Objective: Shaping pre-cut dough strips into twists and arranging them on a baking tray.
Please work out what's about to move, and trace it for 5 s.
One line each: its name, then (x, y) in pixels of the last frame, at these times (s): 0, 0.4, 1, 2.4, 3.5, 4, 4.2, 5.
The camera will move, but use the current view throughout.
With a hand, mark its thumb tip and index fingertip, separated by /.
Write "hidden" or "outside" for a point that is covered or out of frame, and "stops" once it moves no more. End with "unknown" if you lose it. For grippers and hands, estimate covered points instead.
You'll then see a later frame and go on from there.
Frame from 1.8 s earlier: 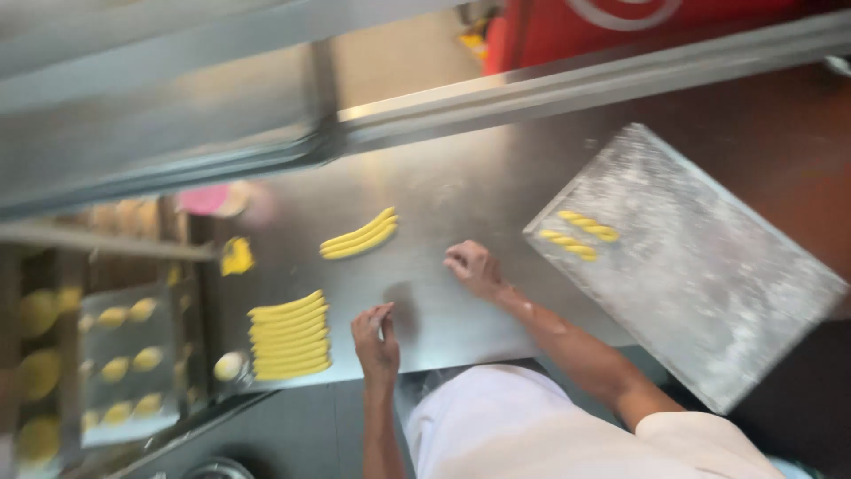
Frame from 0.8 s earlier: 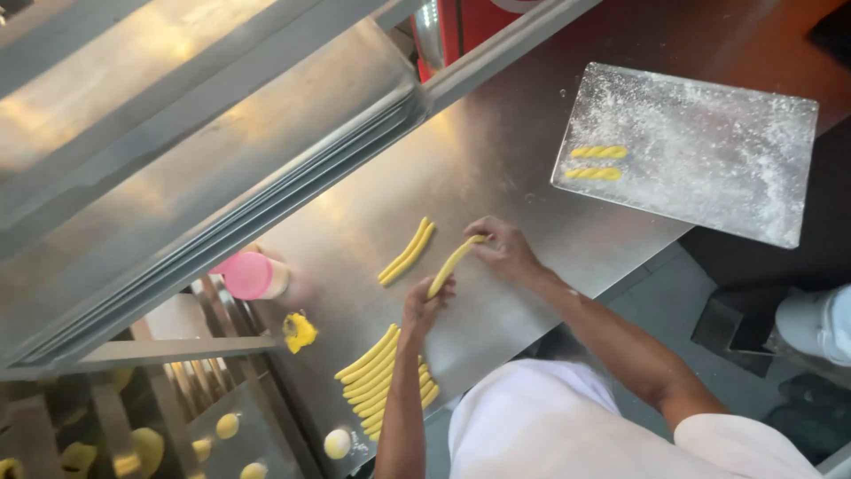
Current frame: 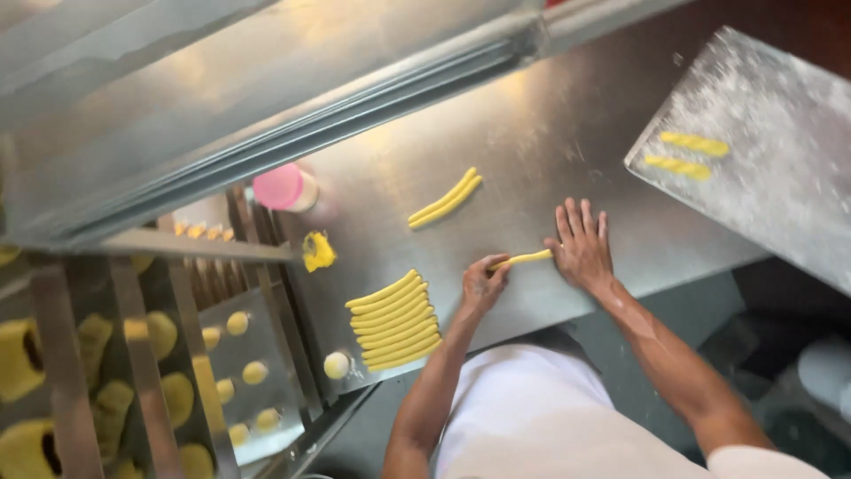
yellow dough strip: (531, 257) (539, 276) (516, 219) (575, 279) (527, 285) (561, 257) (564, 254) (551, 257)
left hand: (508, 266)/(507, 258) (507, 271)/(505, 260) (493, 239)/(484, 228) (564, 340)/(567, 340) (524, 284)/(520, 279) (528, 262)/(524, 260) (539, 262)/(534, 263) (520, 255)/(519, 256)
right hand: (545, 242)/(558, 211) (580, 281)/(582, 275) (518, 174)/(517, 154) (636, 285)/(632, 284) (512, 294)/(522, 260) (586, 263)/(582, 242) (595, 232)/(600, 245) (606, 270)/(604, 265)

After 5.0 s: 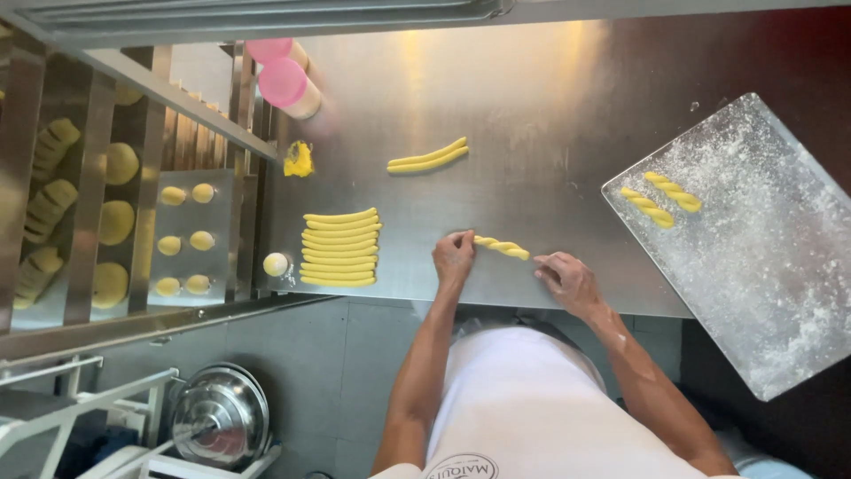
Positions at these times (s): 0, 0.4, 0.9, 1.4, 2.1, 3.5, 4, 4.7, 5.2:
yellow dough strip: (500, 246) (503, 245) (499, 242) (496, 245) (495, 243) (492, 199) (494, 229) (504, 235) (602, 203)
left hand: (470, 232)/(470, 233) (477, 231)/(471, 233) (468, 222)/(462, 231) (460, 240)/(466, 226) (466, 256)/(474, 229) (492, 214)/(455, 183) (470, 249)/(468, 218) (475, 228)/(482, 221) (583, 198)/(591, 191)
right hand: (537, 271)/(538, 266) (553, 273)/(552, 271) (551, 266)/(549, 265) (542, 256)/(544, 256) (528, 273)/(532, 270) (491, 154)/(491, 143) (514, 248)/(522, 215) (526, 257)/(535, 238) (611, 220)/(618, 206)

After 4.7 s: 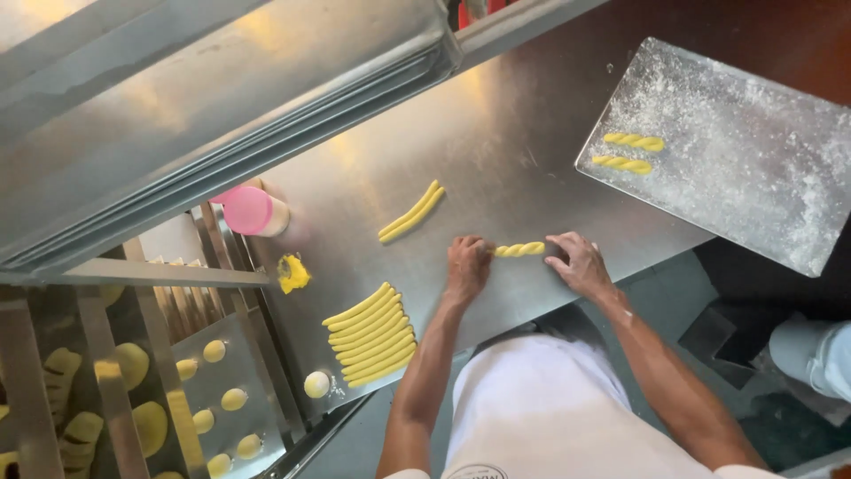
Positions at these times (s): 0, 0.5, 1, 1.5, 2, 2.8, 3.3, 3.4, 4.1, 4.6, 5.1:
yellow dough strip: (517, 249) (589, 180) (657, 104) (652, 106) (653, 104) (644, 111) stops
yellow dough strip: (416, 218) (416, 218) (416, 218) (416, 218) (416, 218) (416, 218) (401, 228) (399, 232) (495, 229) (513, 260) (499, 217)
left hand: (489, 256)/(492, 247) (570, 184)/(574, 176) (639, 110)/(640, 100) (626, 114)/(630, 97) (625, 110)/(632, 93) (425, 318)/(419, 307) (371, 339)/(365, 329) (389, 292)/(370, 268) (489, 244)/(480, 238) (489, 280)/(489, 270) (466, 239)/(462, 234)
right hand: (547, 259)/(546, 239) (604, 191)/(603, 177) (671, 114)/(673, 99) (677, 121)/(677, 98) (676, 120)/(675, 103) (438, 204)/(436, 189) (418, 211)/(417, 206) (406, 235)/(399, 222) (473, 180)/(469, 163) (525, 268)/(538, 236) (528, 215)/(522, 209)

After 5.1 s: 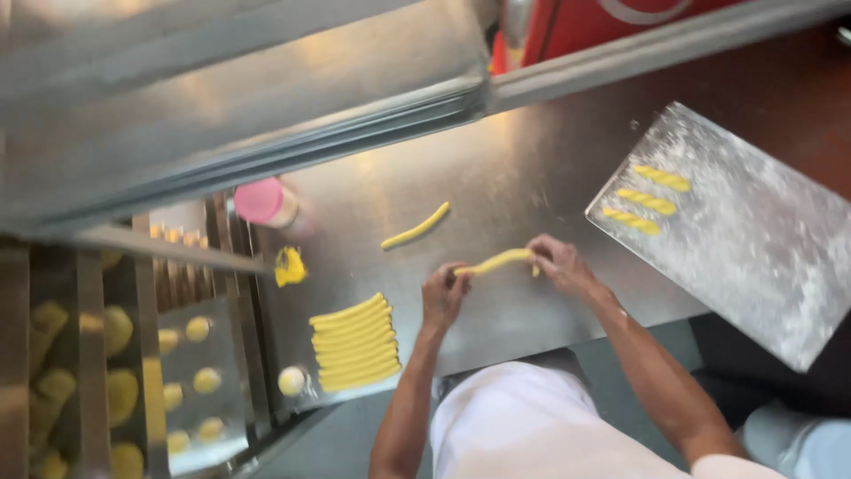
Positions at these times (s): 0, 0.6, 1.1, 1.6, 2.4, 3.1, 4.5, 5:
yellow dough strip: (504, 257) (479, 252) (503, 282) (520, 317) (534, 330) (494, 326) (518, 291) (507, 298)
left hand: (468, 273)/(465, 267) (460, 270)/(458, 263) (469, 313)/(464, 305) (474, 351)/(475, 345) (562, 369)/(564, 360) (492, 327)/(493, 323) (489, 286)/(487, 293) (478, 295)/(477, 300)
right hand: (533, 261)/(529, 253) (483, 222)/(487, 197) (495, 226)/(499, 206) (543, 338)/(569, 310) (560, 362)/(558, 342) (473, 348)/(495, 305) (545, 278)/(546, 268) (549, 303)/(547, 293)

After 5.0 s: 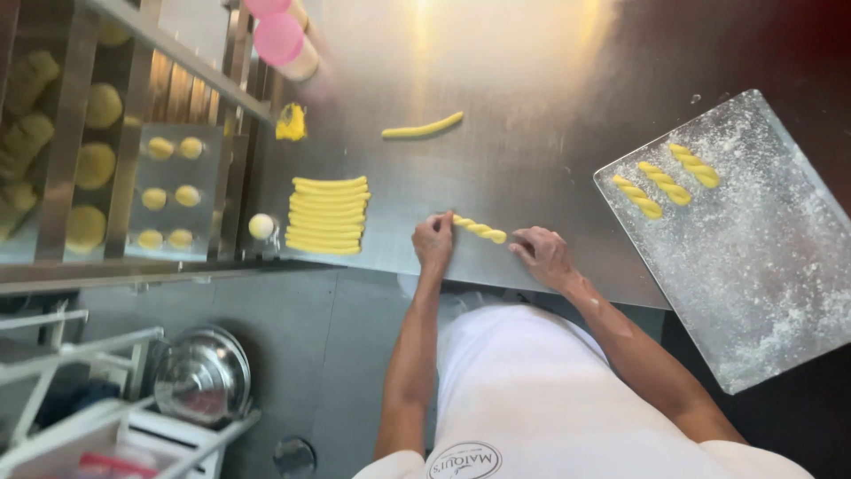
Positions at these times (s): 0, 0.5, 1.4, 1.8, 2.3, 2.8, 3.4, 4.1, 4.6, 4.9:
yellow dough strip: (479, 229) (479, 228) (474, 226) (472, 224) (468, 222) (476, 196) (477, 214) (499, 223) (549, 209) (726, 165)
left hand: (449, 213)/(448, 219) (452, 209)/(443, 216) (440, 227)/(452, 214) (447, 243)/(451, 210) (447, 242)/(451, 212) (472, 215)/(448, 191) (453, 241)/(449, 211) (471, 216)/(480, 209) (528, 206)/(536, 201) (705, 156)/(720, 147)
right hand: (513, 245)/(515, 236) (528, 252)/(527, 247) (515, 251)/(520, 247) (513, 255)/(519, 251) (476, 236)/(496, 219) (486, 158)/(494, 139) (500, 242)/(504, 208) (521, 254)/(535, 232) (559, 220)/(566, 209) (727, 180)/(742, 168)

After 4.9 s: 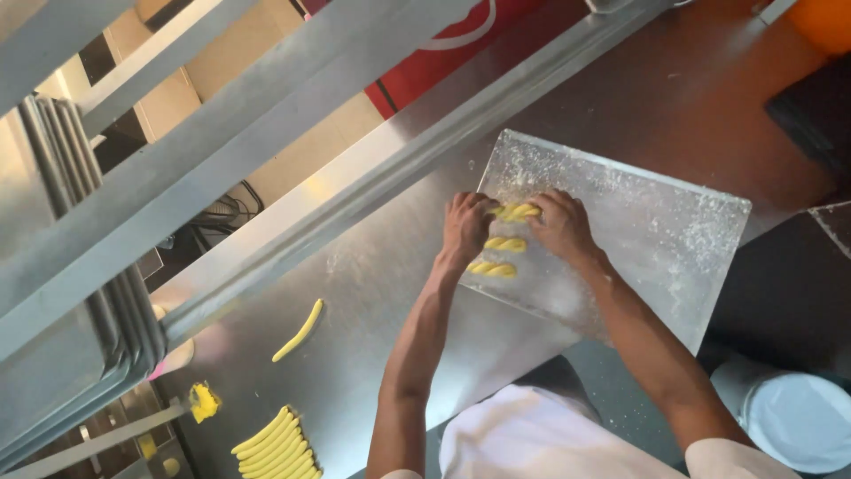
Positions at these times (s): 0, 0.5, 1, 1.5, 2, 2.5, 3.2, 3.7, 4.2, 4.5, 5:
yellow dough strip: (515, 212) (524, 186) stops
yellow dough strip: (302, 334) (302, 334) (302, 334) (302, 334) (302, 334) (302, 334) (302, 334) (298, 334) (271, 380) (368, 330) (376, 336)
left hand: (494, 218)/(497, 207) (509, 188)/(510, 178) (509, 188)/(512, 178) (492, 208)/(494, 192) (492, 219)/(497, 203) (443, 263)/(444, 250) (383, 360)/(379, 347) outside (296, 396)/(264, 373) (360, 354)/(365, 339) (365, 351)/(363, 348)
right hand: (527, 218)/(529, 203) (537, 197)/(537, 180) (543, 199)/(541, 182) (541, 214)/(541, 196) (538, 219)/(536, 203) (544, 195)/(541, 181) (478, 258)/(476, 254) (319, 319)/(304, 302) (260, 387)/(258, 381) (375, 316)/(365, 311) (344, 307)/(341, 284)

